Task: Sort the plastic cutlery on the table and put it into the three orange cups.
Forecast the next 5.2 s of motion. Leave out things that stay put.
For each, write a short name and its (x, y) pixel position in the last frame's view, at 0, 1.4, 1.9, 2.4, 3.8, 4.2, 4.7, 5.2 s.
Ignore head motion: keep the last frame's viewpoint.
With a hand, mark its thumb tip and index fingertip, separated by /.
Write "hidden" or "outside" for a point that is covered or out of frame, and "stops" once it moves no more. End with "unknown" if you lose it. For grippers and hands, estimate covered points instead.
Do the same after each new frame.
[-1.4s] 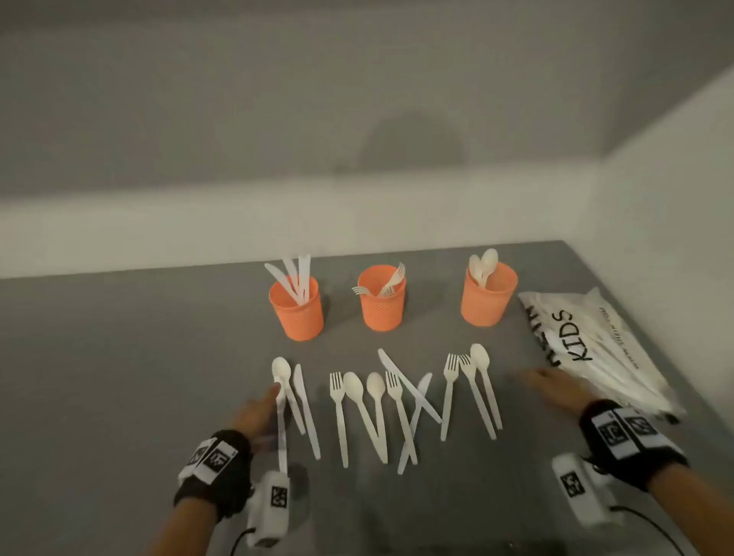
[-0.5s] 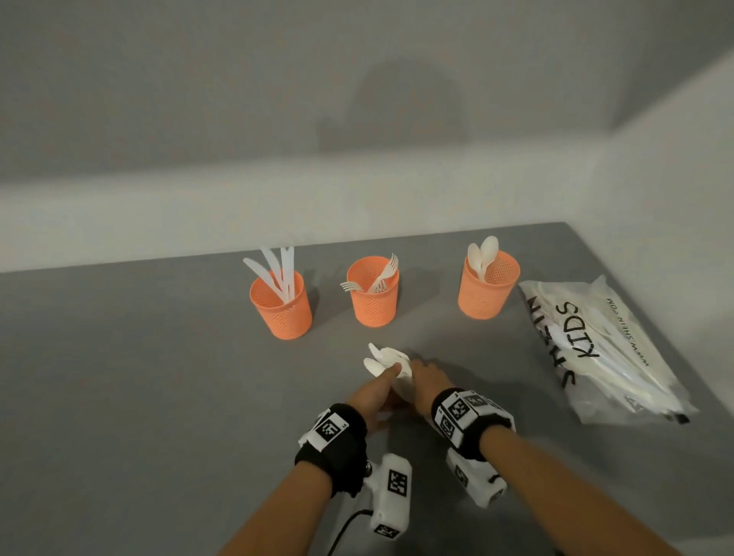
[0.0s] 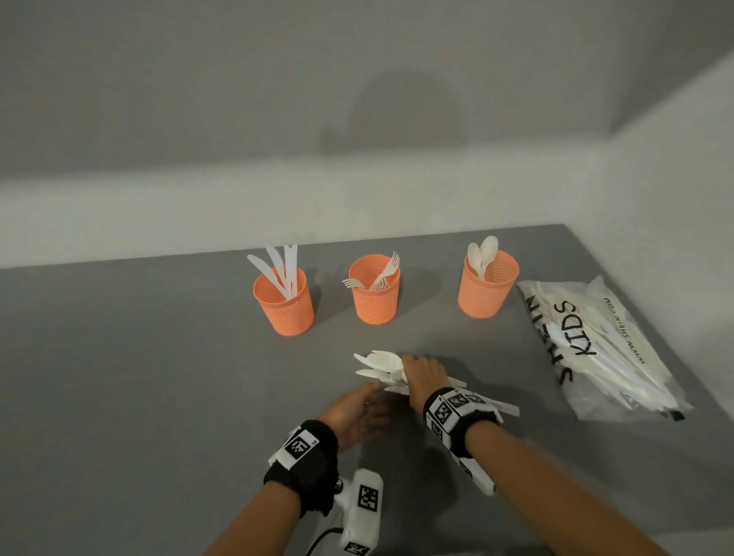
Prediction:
bunch of white plastic cutlery: (401, 375) (416, 349) (378, 330) (391, 307) (388, 288) (398, 304) (393, 311) (386, 308)
left hand: (383, 383)/(388, 401) (364, 416)/(376, 430) (339, 377)/(380, 398) (377, 334)/(407, 371) (377, 295)/(405, 321) (355, 285)/(360, 287) (339, 252)/(353, 260) (337, 255)/(339, 251)
right hand: (419, 393)/(408, 362) (418, 376)/(420, 363) (352, 327)/(367, 312) (368, 292)/(387, 286) (356, 293)/(356, 292) (381, 311)/(361, 301) (366, 311)/(355, 313) (362, 301)/(356, 306)

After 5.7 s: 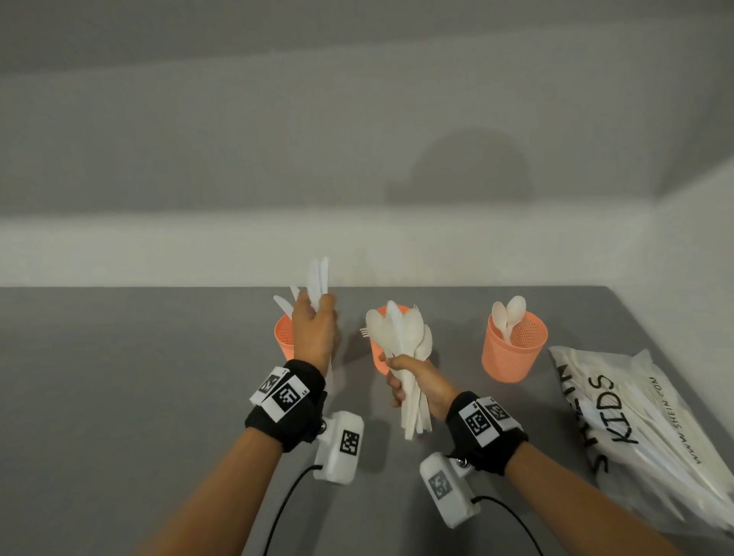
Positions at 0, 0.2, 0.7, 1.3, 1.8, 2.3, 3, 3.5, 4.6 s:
bunch of white plastic cutlery: (406, 365) (408, 364) (409, 372) (411, 371) (412, 353) (408, 347) (419, 339) (403, 346) (425, 348)
bunch of white plastic knives: (319, 298) (339, 301) (343, 300) (303, 277) (358, 318) (347, 321) (287, 293) (300, 319) (300, 319)
left hand: (328, 297)/(331, 303) (366, 301)/(363, 309) (361, 292)/(360, 303) (300, 248)/(311, 259) (388, 307)/(387, 323) (357, 309)/(364, 319) (298, 273)/(302, 297) (379, 306)/(369, 301) (406, 315)/(406, 319)
right hand: (384, 363)/(379, 362) (394, 377)/(373, 370) (376, 373)/(377, 374) (383, 363)/(375, 366) (387, 336)/(381, 336) (387, 330)/(376, 331) (388, 330)/(389, 333) (370, 352)/(378, 345) (405, 331)/(404, 353)

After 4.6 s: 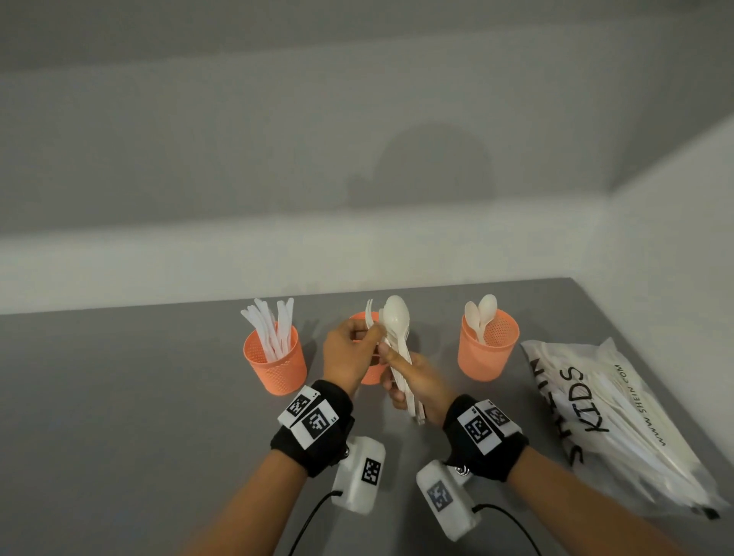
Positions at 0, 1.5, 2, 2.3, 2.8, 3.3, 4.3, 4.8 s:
bunch of white plastic cutlery: (400, 357) (410, 365) (413, 361) (419, 358) (457, 354) (468, 348) (436, 364) (440, 354)
bunch of white plastic forks: hidden (383, 338) (385, 347) (388, 346) (365, 329) (362, 301) (363, 331) (363, 331)
left hand: (379, 324)/(379, 328) (382, 336)/(388, 348) (373, 326)/(368, 322) (368, 327)/(365, 328) (351, 298)/(364, 305) (372, 291)/(366, 286) (392, 324)/(403, 322) (435, 334)/(431, 331)
right hand: (379, 341)/(379, 364) (392, 351)/(378, 367) (395, 346)/(382, 370) (401, 340)/(387, 360) (442, 342)/(429, 353) (458, 332)/(441, 347) (439, 340)/(420, 343) (423, 369)/(430, 360)

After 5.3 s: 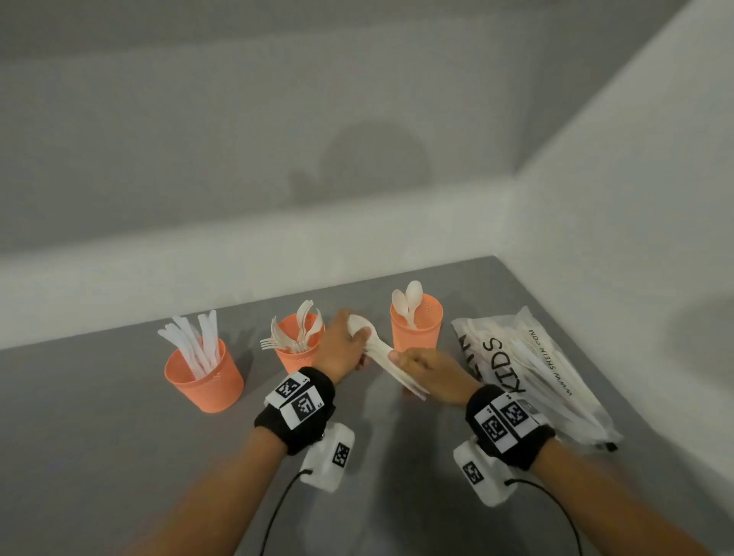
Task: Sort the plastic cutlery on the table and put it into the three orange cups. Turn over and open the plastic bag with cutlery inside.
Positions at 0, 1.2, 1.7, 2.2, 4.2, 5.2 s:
printed plastic zip bag of cutlery: (530, 374) (520, 379) (530, 393) hidden hidden (268, 497)
left hand: (364, 325)/(359, 321) (445, 303)/(423, 267) (428, 348)/(423, 317) unknown
right hand: (386, 354)/(404, 381) (517, 353)/(563, 359) (522, 382)/(566, 363) unknown

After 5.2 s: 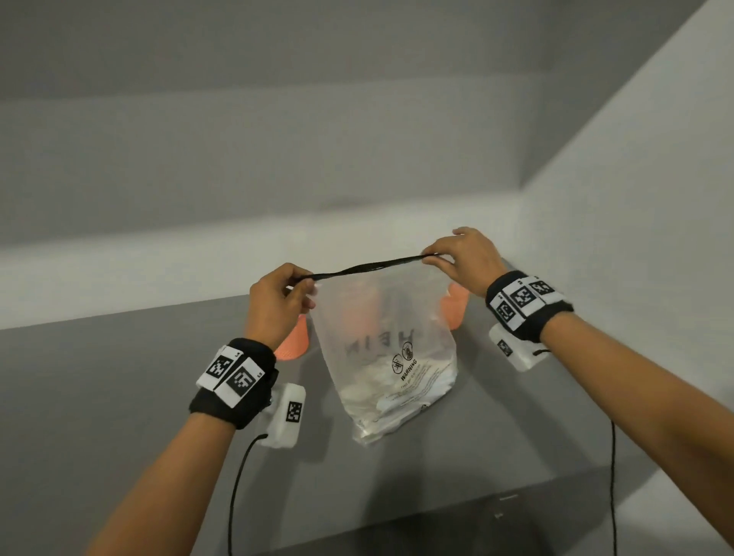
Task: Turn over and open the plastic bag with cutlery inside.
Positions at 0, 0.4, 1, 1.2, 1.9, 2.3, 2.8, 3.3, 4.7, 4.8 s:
printed plastic zip bag of cutlery: (384, 347) (390, 347) (391, 353) (395, 356) (397, 369) (401, 375) (405, 378) (400, 376) (405, 381) (405, 370)
left hand: (304, 282)/(312, 280) (328, 282)/(323, 277) (362, 268)/(362, 279) (378, 311)/(359, 297) (356, 326)/(363, 330) (344, 349)/(352, 351) (375, 375)/(365, 386) (351, 343)/(370, 352) (374, 332)/(364, 352) (371, 319)/(370, 333)
right hand: (422, 258)/(423, 254) (461, 254)/(456, 250) (440, 276)/(447, 274) (446, 263)/(438, 260) (445, 321)/(434, 324) (433, 325)/(435, 327) (458, 313)/(447, 316) (428, 384)/(441, 388) (427, 328)/(434, 357) (429, 314)/(426, 339)

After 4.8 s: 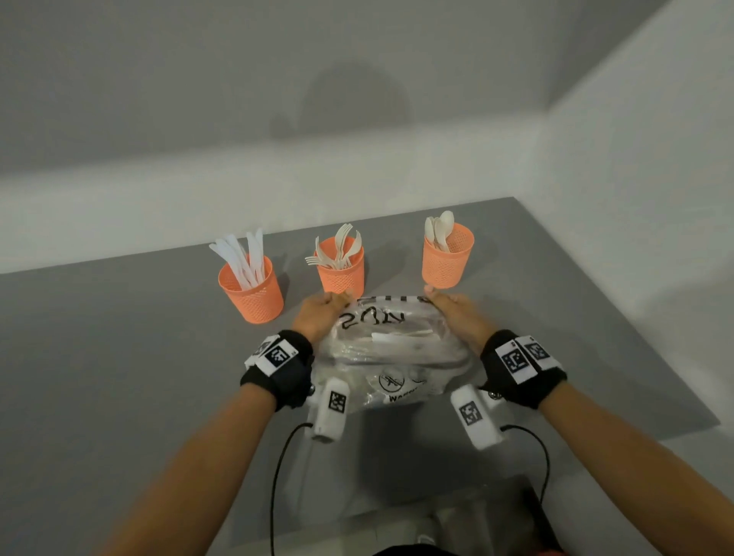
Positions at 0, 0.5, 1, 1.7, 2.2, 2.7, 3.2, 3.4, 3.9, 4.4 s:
printed plastic zip bag of cutlery: (390, 350) (391, 354) (389, 353) (394, 345) (402, 338) (401, 349) (402, 348) (404, 341) (401, 341) (408, 336)
left hand: (351, 289)/(350, 304) (359, 327)/(316, 340) (321, 356)/(327, 356) (330, 341)/(346, 342) (344, 302)/(348, 327) (345, 305)/(317, 335) (332, 349)/(338, 351) (334, 343)/(344, 338) (366, 337)/(372, 323) (354, 309)/(365, 296)
right hand: (422, 285)/(417, 312) (427, 344)/(453, 332) (457, 341)/(447, 338) (457, 324)/(435, 319) (448, 300)/(447, 328) (446, 321)/(464, 346) (460, 349)/(445, 343) (456, 331)/(439, 330) (431, 346)/(435, 339) (458, 333)/(445, 303)

